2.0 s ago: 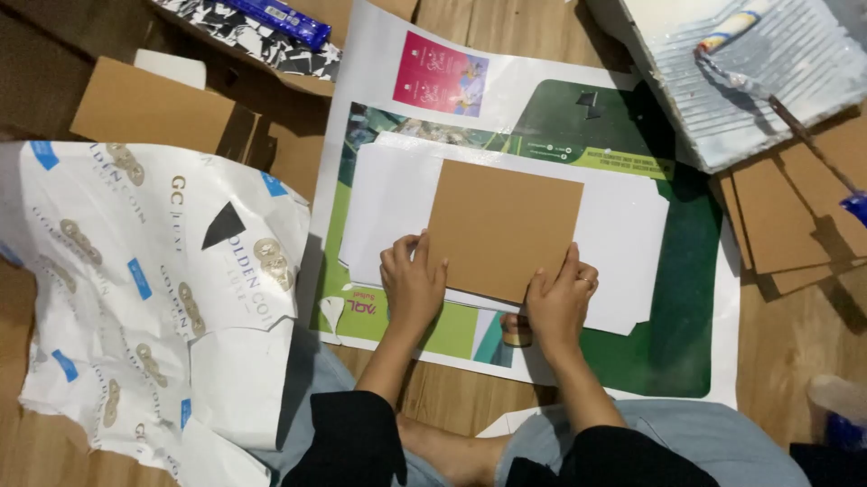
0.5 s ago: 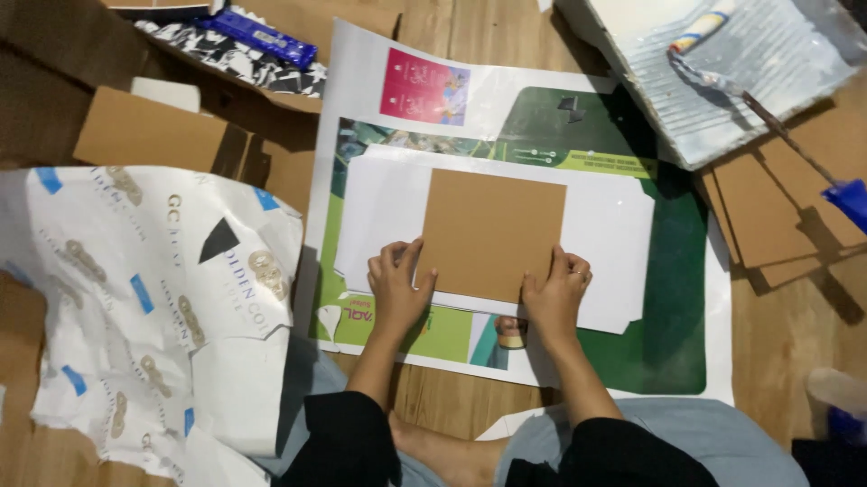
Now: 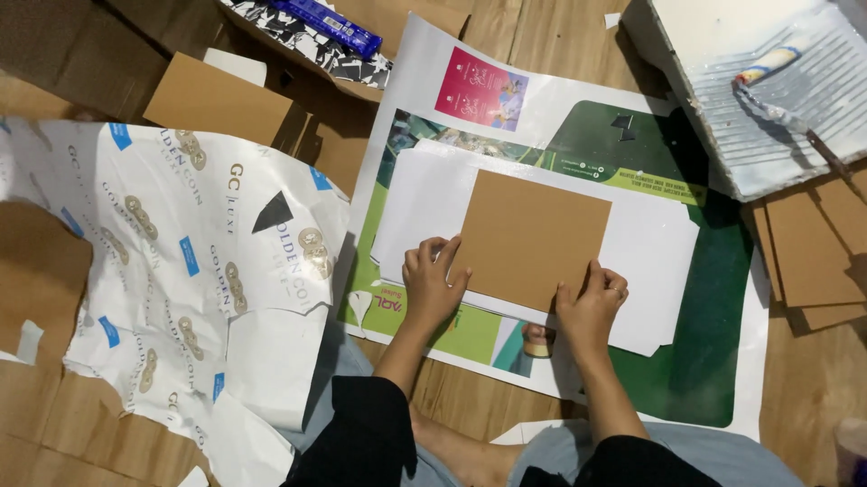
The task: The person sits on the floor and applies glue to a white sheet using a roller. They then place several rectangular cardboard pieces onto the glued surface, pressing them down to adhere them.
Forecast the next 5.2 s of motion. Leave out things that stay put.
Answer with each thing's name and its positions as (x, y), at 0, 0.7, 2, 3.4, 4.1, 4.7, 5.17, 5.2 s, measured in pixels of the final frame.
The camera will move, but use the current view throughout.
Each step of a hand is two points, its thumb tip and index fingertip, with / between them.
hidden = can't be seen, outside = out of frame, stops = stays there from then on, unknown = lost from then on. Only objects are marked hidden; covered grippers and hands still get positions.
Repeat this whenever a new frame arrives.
narrow rectangular cardboard panel: (217, 103) (217, 103) (217, 103) (217, 103) (217, 103) (217, 103) (233, 101) (235, 99)
left hand: (467, 273)/(458, 242) (452, 277)/(441, 230) (451, 272)/(456, 244) (462, 293)/(459, 248) (335, 111)/(296, 78) (268, 125)/(267, 128) (285, 134)/(293, 133) (283, 132)/(297, 132)
right hand: (562, 291)/(592, 264) (564, 290)/(592, 264) (583, 277)/(590, 263) (586, 331)/(591, 320) (586, 323)/(594, 324) (587, 317)/(593, 323) stops

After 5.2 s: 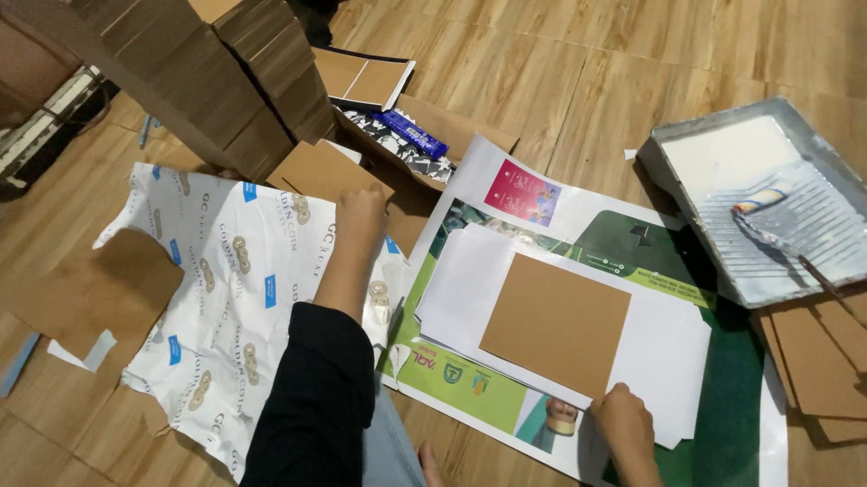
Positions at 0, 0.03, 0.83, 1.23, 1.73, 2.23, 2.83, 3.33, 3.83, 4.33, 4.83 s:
narrow rectangular cardboard panel: (333, 177) (336, 177) (568, 455) (536, 471) (534, 473) (537, 460) (583, 431) (727, 395) (686, 370) (671, 364) (670, 361)
narrow rectangular cardboard panel: (329, 181) (331, 181) (554, 444) (525, 461) (525, 465) (530, 450) (507, 429) (452, 430) stops
left hand: (368, 205)/(374, 205) (367, 203)/(378, 205) (551, 418)/(559, 395) (532, 464)/(505, 397) (536, 454)/(504, 401) (548, 455)/(512, 413) (464, 418)/(474, 408) (546, 409)/(540, 361) (618, 379)/(613, 329) (616, 370)/(627, 338) (622, 377)/(630, 346)
right hand: (604, 395)/(613, 405) (603, 393)/(612, 405) outside/(583, 422) outside/(530, 434) outside/(530, 427) (540, 479)/(526, 423) (608, 458)/(585, 406) (719, 410)/(756, 384) (665, 386)/(728, 360) (654, 382)/(709, 354) (653, 380)/(708, 353)

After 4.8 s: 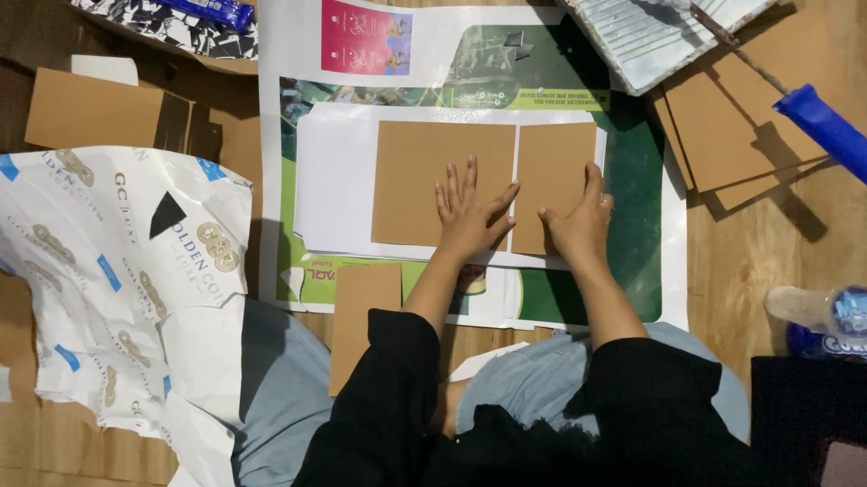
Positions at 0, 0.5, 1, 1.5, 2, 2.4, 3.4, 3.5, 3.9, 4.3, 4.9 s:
right hand: (543, 213)/(592, 165) (544, 212)/(592, 165) (543, 213)/(592, 165) (542, 212)/(591, 167) (541, 213)/(591, 167) (539, 213)/(587, 171) (541, 216)/(586, 193) (540, 214)/(588, 192) (540, 216)/(583, 194) (508, 250)/(528, 216) (515, 244)/(529, 216)

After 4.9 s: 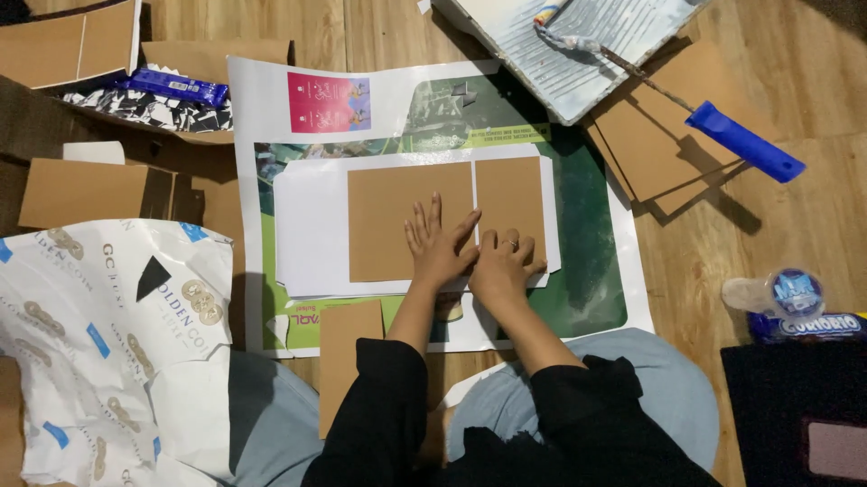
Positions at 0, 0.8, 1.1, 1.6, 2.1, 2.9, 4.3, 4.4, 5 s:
right hand: (483, 268)/(492, 240) (485, 263)/(491, 238) (485, 267)/(491, 243) (489, 270)/(496, 238) (489, 273)/(496, 239) (486, 275)/(492, 241) (600, 220)/(606, 213) (590, 231)/(593, 228) (553, 272)/(556, 271)

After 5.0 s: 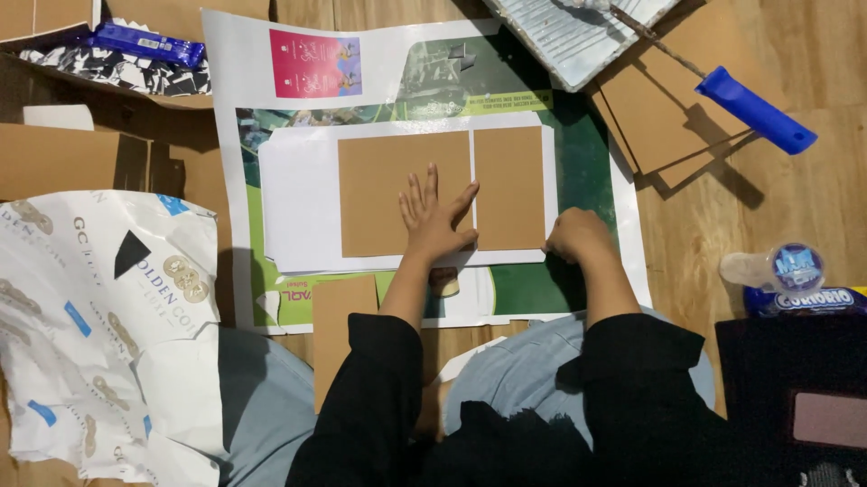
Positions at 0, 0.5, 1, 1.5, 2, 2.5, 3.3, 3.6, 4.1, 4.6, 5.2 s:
narrow rectangular cardboard panel: (51, 161) (51, 161) (51, 161) (51, 161) (51, 161) (51, 161) (51, 161) (51, 161) (43, 153) (85, 140) (371, 269)
left hand: (479, 235)/(477, 184) (478, 237)/(477, 186) (480, 235)/(477, 184) (484, 235)/(477, 184) (483, 235)/(477, 185) (483, 235)/(477, 183) (145, 109)/(135, 79) (104, 150)/(90, 143) (131, 150)/(117, 116) (65, 29)/outside (332, 229)/(329, 206)
right hand: (552, 244)/(555, 244) (550, 245)/(556, 246) (554, 241)/(560, 243) (555, 242)/(559, 243) (553, 242)/(559, 245) (567, 191)/(579, 179) (497, 239)/(513, 212) (499, 236)/(512, 206) (501, 233)/(514, 201) (498, 236)/(515, 211) (400, 271)/(400, 258)

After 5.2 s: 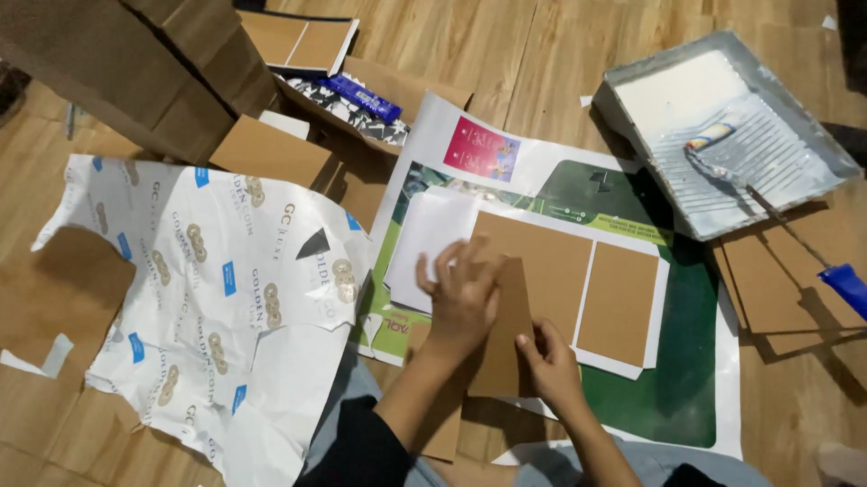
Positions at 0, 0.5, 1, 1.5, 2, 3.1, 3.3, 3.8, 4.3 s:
narrow rectangular cardboard panel: (503, 326) (432, 259) (436, 247) (438, 247) (440, 248) (442, 249) (435, 247) stops
left hand: (490, 280)/(505, 262) (415, 246)/(406, 228) (422, 236)/(412, 221) (423, 237)/(412, 222) (423, 239)/(414, 224) (432, 245)/(434, 231) (436, 277)/(433, 238) (447, 288)/(433, 240) (457, 266)/(436, 237)
right hand: (521, 337)/(520, 326) (447, 304)/(476, 266) (446, 300)/(459, 265) (443, 305)/(457, 264) (445, 305)/(459, 265) (457, 317)/(470, 266) (459, 315)/(470, 271) (457, 304)/(469, 270) (461, 308)/(469, 269)

